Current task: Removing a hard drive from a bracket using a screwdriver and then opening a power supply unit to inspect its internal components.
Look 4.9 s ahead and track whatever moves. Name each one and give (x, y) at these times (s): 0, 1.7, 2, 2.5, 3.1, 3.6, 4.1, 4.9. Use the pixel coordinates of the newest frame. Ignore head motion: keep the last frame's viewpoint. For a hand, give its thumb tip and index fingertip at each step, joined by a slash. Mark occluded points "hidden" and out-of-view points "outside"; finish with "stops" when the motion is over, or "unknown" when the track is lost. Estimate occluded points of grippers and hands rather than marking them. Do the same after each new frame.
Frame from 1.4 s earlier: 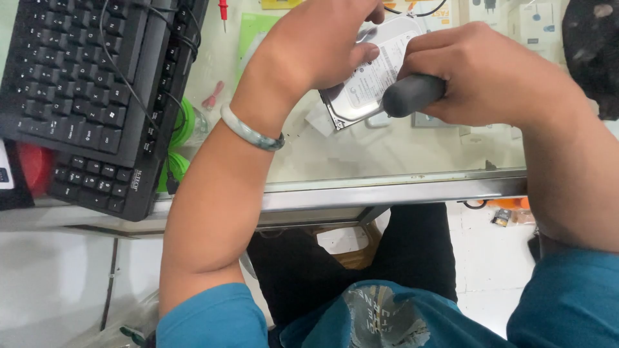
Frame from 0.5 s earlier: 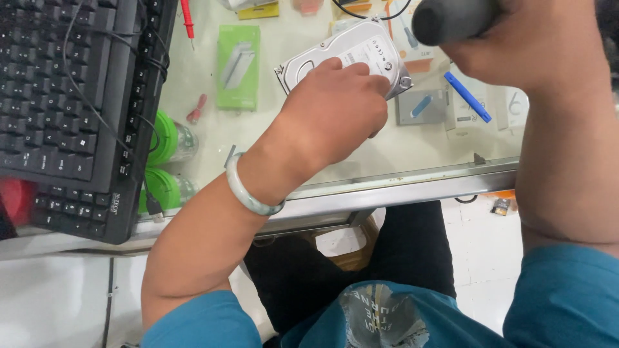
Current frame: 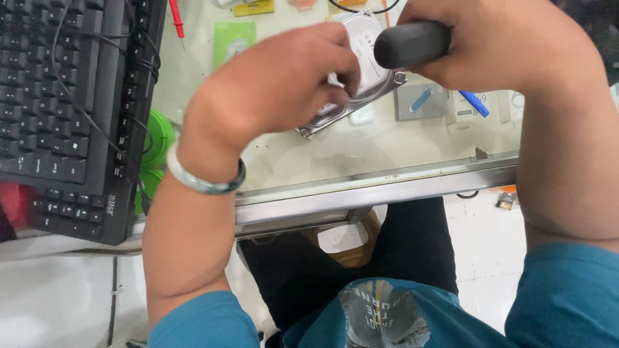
black-handled screwdriver: (414, 45) (408, 29) (405, 40) (405, 51) (408, 44) (410, 44) (430, 35) (470, 16)
left hand: (341, 100)/(346, 97) (320, 107)/(325, 111) (318, 118)/(341, 125) (343, 114)/(359, 125) (324, 112)/(338, 118) (319, 110)/(337, 118) (317, 106)/(336, 114) (346, 101)/(341, 82)
right hand: (420, 61)/(414, 41) (394, 57)/(411, 16) (397, 64)/(399, 36) (403, 63)/(411, 39) (407, 65)/(406, 27) (404, 64)/(407, 27) unknown

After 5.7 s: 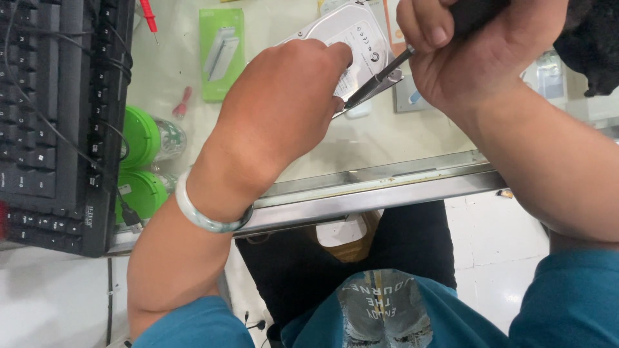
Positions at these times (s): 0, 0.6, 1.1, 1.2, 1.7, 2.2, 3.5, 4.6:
black-handled screwdriver: (462, 19) (466, 23) (466, 30) (465, 30) (469, 51) (455, 67) (422, 61) (422, 43)
left hand: (328, 101)/(328, 81) (329, 106)/(326, 82) (330, 106)/(321, 80) (329, 105)/(321, 78) (329, 103)/(326, 78) (353, 106)/(360, 107) (355, 113)/(346, 115) (373, 118)/(356, 97)
right hand: outside/(457, 4) outside/(461, 11) outside/(456, 15) outside/(456, 16) (531, 36)/(438, 28) (468, 118)/(392, 57) (394, 142)/(397, 30) (383, 88)/outside

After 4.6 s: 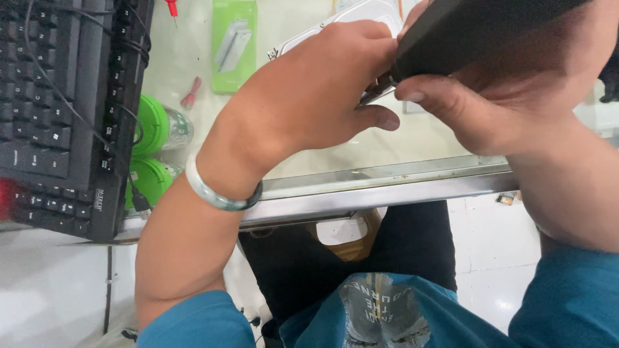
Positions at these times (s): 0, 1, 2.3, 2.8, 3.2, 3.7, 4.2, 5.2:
silver hard drive: (346, 53) (347, 53) (353, 54) (356, 54) (354, 60) (355, 79) (348, 84) (359, 85)
black-handled screwdriver: (459, 34) (453, 35) (443, 36) (479, 33) (462, 41) (440, 15) (433, 17) (427, 34)
left hand: (391, 113)/(376, 91) (356, 92)/(389, 68) (358, 98)/(403, 52) (377, 106)/(381, 87) (374, 110)/(378, 88) (370, 108)/(370, 89) (363, 107)/(371, 89) (362, 104)/(359, 99)
right hand: (409, 81)/outside (447, 82)/outside (439, 79)/outside (440, 108)/(446, 10) (377, 129)/(443, 2) (451, 69)/outside (400, 76)/outside (381, 96)/(434, 3)

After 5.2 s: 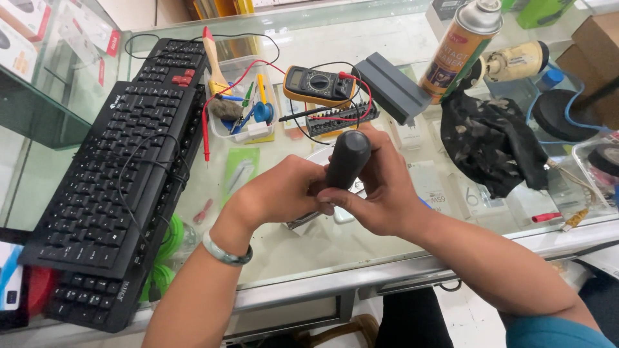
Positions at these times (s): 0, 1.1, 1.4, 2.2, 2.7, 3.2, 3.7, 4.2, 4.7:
silver hard drive: (324, 195) (315, 192) (316, 187) (316, 189) (320, 211) (322, 212) (320, 216) (321, 231) (320, 231)
black-handled screwdriver: (344, 166) (341, 164) (354, 149) (354, 137) (360, 144) (344, 144) (285, 156) (338, 151) (305, 172)
left hand: (328, 207)/(325, 204) (305, 209)/(324, 178) (300, 189)/(317, 158) (259, 179)/(275, 180) (281, 207)/(293, 186) (279, 202)/(296, 191) (283, 204)/(298, 193) (272, 230)/(277, 182) (255, 208)/(270, 193)
right hand: (327, 197)/(345, 153) (319, 199)/(342, 156) (346, 177)/(349, 132) (342, 153)/(359, 119) (348, 165)/(379, 98) (328, 169)/(366, 96) (294, 181)/(298, 126) (328, 178)/(383, 115) (301, 197)/(344, 150)

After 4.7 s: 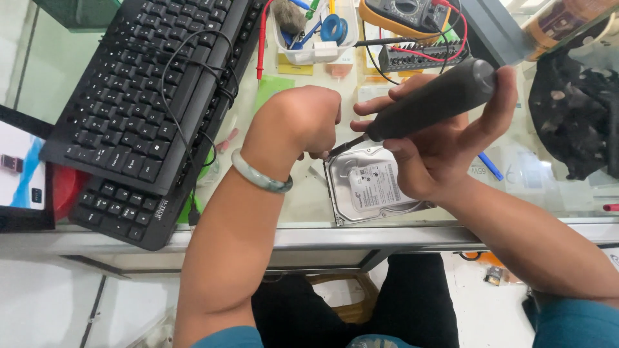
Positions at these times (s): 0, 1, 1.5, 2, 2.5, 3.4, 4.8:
silver hard drive: (379, 183) (381, 183) (375, 189) (373, 192) (373, 192) (373, 193) (380, 133)
black-handled screwdriver: (418, 108) (400, 110) (534, 80) (519, 74) (517, 80) (504, 94) (479, 131)
left hand: (312, 146)/(326, 132) (314, 151)/(317, 147) (355, 143)/(359, 126) (391, 177)/(398, 151) (391, 176)/(395, 148) (389, 177)/(391, 151) (404, 134)/(395, 78)
right hand: (392, 140)/(505, 84) (369, 147)/(472, 86) (506, 100)/outside (481, 111)/(612, 22) (482, 109)/(611, 31) (441, 130)/(584, 57) (497, 135)/(468, 117)

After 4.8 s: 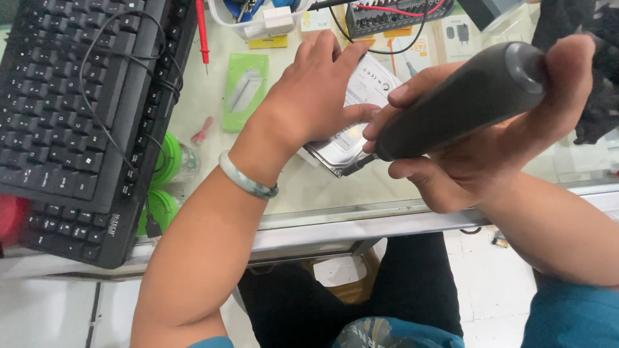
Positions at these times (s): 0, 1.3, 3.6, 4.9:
silver hard drive: (351, 111) (350, 113) (369, 106) (356, 82)
black-handled screwdriver: (445, 111) (417, 116) (515, 67) (461, 49)
left hand: (378, 110)/(364, 44) (370, 107)/(359, 51) (345, 146)/(373, 57) (325, 60)/(377, 71)
right hand: (468, 115)/(430, 95) (359, 167)/(511, 83) outside/(519, 53) (410, 69)/(433, 46)

